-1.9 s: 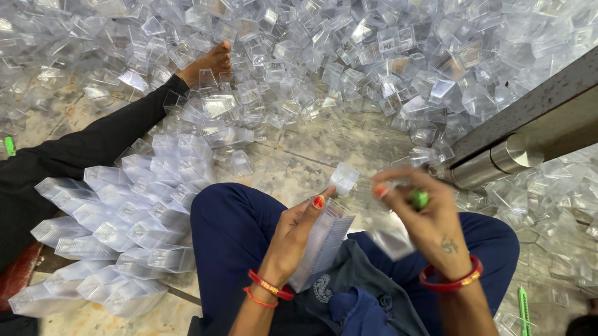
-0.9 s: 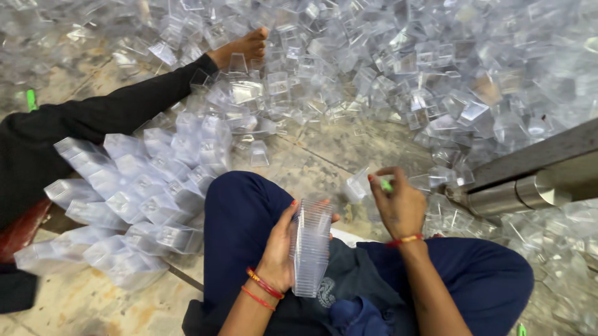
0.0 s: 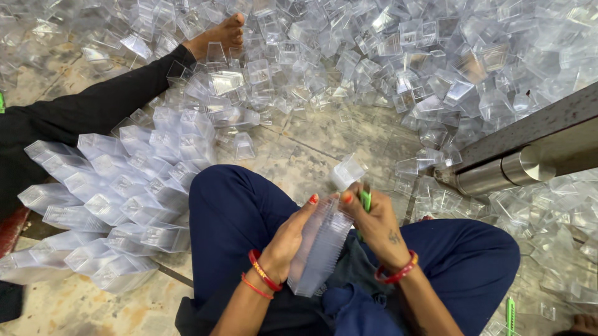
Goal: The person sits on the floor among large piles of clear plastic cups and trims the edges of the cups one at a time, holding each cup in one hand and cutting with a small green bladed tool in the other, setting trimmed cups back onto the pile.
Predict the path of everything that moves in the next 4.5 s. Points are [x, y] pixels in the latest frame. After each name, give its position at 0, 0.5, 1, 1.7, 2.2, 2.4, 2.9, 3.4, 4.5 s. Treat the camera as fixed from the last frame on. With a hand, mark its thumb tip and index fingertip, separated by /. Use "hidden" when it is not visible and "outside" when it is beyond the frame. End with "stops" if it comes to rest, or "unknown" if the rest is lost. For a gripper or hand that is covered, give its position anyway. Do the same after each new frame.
stack of clear plastic cups: [320, 247] [320, 252] [322, 255] [313, 208] [312, 185] [318, 190] [335, 186] [349, 191] [357, 186]
green utility knife: [365, 201] [372, 220] [376, 222] [395, 159] [396, 168] [385, 170] [389, 185] [382, 197] [386, 200]
left hand: [312, 200]/[337, 204] [322, 216]/[340, 205] [321, 221]/[344, 212] [291, 183]/[311, 179] [282, 145]/[315, 138] [292, 143]/[324, 141] [328, 168]/[339, 142] [358, 195]/[355, 152] [375, 204]/[362, 149]
right hand: [341, 195]/[340, 207] [344, 222]/[338, 222] [349, 219]/[343, 221] [382, 156]/[392, 155] [391, 171]/[393, 155] [389, 178]/[383, 161] [385, 187]/[369, 181] [354, 211]/[375, 210] [358, 209]/[378, 207]

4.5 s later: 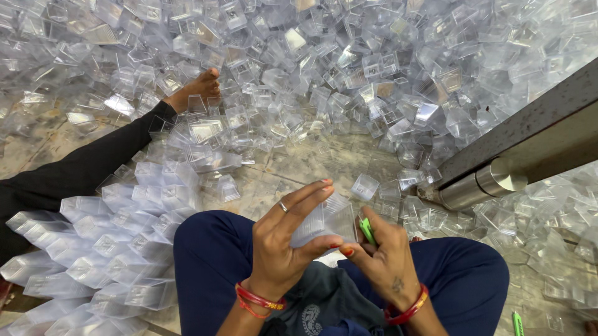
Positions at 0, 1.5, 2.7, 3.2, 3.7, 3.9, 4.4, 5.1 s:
stack of clear plastic cups: [327, 224] [297, 237] [313, 239] [322, 240] [307, 233] [288, 244] [329, 228] [320, 244]
green utility knife: [366, 230] [349, 231] [351, 254] [363, 257] [365, 261] [391, 247] [379, 232] [377, 228]
left hand: [346, 241]/[328, 187] [253, 199]/[292, 179] [262, 203]/[300, 183] [318, 246]/[315, 197] [273, 212]/[285, 182] [255, 201]/[285, 183] [315, 230]/[312, 195] [301, 214]/[327, 209]
right hand: [339, 242]/[361, 237] [353, 240]/[334, 242] [313, 271]/[342, 226] [327, 275]/[350, 228] [333, 283]/[351, 233] [356, 259]/[378, 216] [334, 237]/[371, 203] [350, 219]/[344, 208]

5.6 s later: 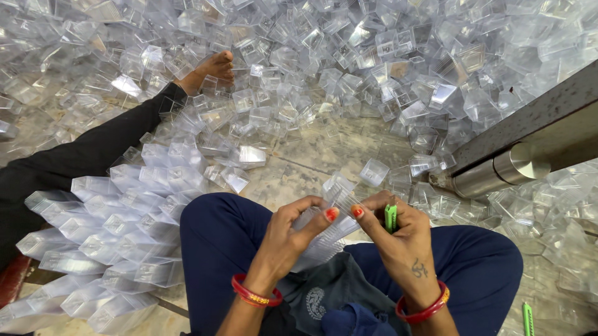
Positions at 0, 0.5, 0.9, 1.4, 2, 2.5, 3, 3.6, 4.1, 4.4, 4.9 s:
stack of clear plastic cups: [324, 229] [324, 233] [321, 239] [321, 238] [329, 238] [328, 243] [329, 246] [331, 244] [329, 245] [332, 244] [293, 246]
green utility knife: [391, 217] [385, 223] [408, 211] [400, 215] [394, 223] [407, 220] [418, 217] [398, 224] [420, 216] [417, 225] [374, 188]
clear plastic cup: hidden hidden [356, 201] [351, 207] [347, 216] [360, 208] [369, 208] [358, 220] [374, 204] [391, 263] hidden
left hand: [332, 212]/[330, 216] [333, 217]/[330, 218] [327, 213]/[330, 211] [336, 217]/[334, 203] [344, 212]/[340, 208] [342, 219]/[338, 209] [345, 220]/[348, 210] [349, 216]/[336, 215] [347, 218]/[334, 215] [348, 222]/[333, 219] [261, 205]/[294, 213]
right hand: [358, 211]/[358, 216] [356, 215]/[355, 219] [382, 198]/[377, 204] [371, 205]/[368, 209] [363, 216]/[362, 219] [380, 207]/[376, 209] [392, 201]/[387, 205] [366, 215]/[364, 221] [395, 200]/[391, 203] [382, 223]/[374, 217] [358, 185]/[365, 178]

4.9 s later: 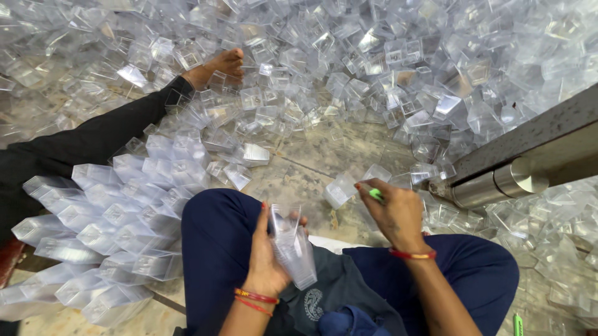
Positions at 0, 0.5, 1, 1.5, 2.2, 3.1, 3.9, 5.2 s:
stack of clear plastic cups: [293, 247] [305, 248] [324, 246] [321, 239] [326, 219] [326, 210] [326, 210] [335, 204]
green utility knife: [376, 194] [360, 193] [376, 188] [359, 213] [361, 221] [359, 232] [351, 228] [367, 218]
left hand: [263, 205]/[296, 215] [284, 208]/[306, 215] [322, 209]/[330, 204] [313, 196]/[330, 196] [321, 191]/[328, 184] [336, 197]/[325, 176] [304, 178]/[322, 163] [343, 208]/[338, 174]
right hand: [361, 190]/[368, 183] [343, 191]/[351, 186] [349, 184]/[344, 182] [340, 208]/[327, 202] [332, 229]/[351, 228] [336, 225]/[350, 234] [340, 222]/[343, 199] [341, 227]/[351, 216]

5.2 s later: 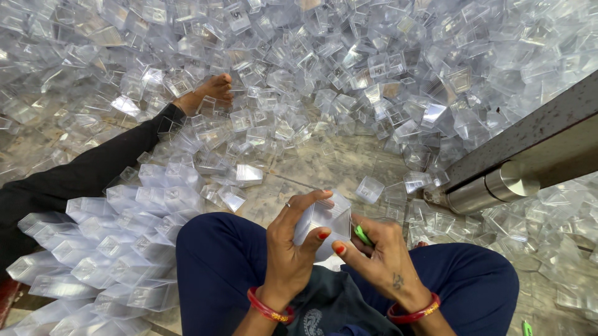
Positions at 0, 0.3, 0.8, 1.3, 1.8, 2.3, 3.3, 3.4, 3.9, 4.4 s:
stack of clear plastic cups: [324, 224] [324, 224] [325, 224] [325, 225] [322, 224] [322, 221] [315, 235] [316, 238] [325, 252] [306, 232]
green utility knife: [362, 234] [362, 227] [363, 240] [362, 231] [359, 239] [361, 242] [376, 222] [377, 221] [377, 226] [410, 226]
left hand: [331, 228]/[327, 193] [338, 232]/[328, 193] [340, 230]/[327, 191] [344, 233]/[328, 192] [339, 228]/[322, 190] [329, 216]/[318, 187] [287, 193]/[324, 192] [290, 194]/[327, 195] [326, 222]/[346, 208] [279, 201]/[307, 197]
right hand: [335, 246]/[345, 232] [337, 247]/[360, 236] [337, 243]/[352, 238] [336, 243]/[354, 233] [335, 241]/[347, 238] [339, 236]/[351, 249] [354, 213]/[350, 209] [352, 214]/[347, 200] [350, 228]/[343, 224] [394, 216]/[386, 218]

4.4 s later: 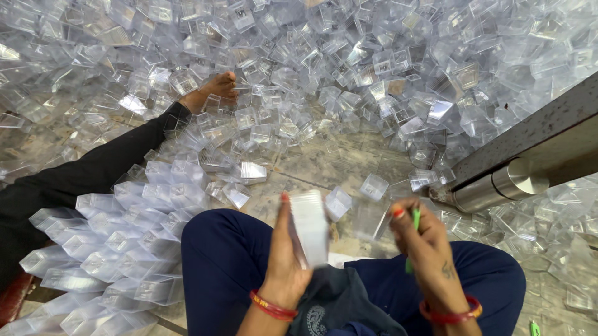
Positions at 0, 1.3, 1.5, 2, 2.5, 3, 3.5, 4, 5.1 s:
stack of clear plastic cups: [309, 229] [331, 202] [336, 208] [335, 215] [341, 211] [340, 208] [342, 209] [340, 206] [338, 223]
green utility knife: [415, 224] [376, 238] [370, 242] [376, 202] [380, 213] [380, 214] [382, 220] [381, 227] [375, 213]
left hand: [283, 198]/[311, 194] [319, 183]/[319, 164] [325, 184]/[326, 168] [304, 184]/[332, 175] [325, 197]/[340, 178] [347, 209]/[344, 175] [357, 212]/[347, 174] [359, 211]/[344, 171] [325, 185]/[346, 197]
right hand: [399, 213]/[390, 216] [343, 248]/[350, 204] [336, 244]/[349, 209] [377, 205]/[365, 194] [347, 221]/[377, 223] [351, 221]/[378, 227] [356, 222]/[379, 227] [358, 219]/[374, 235] [351, 231]/[359, 209]

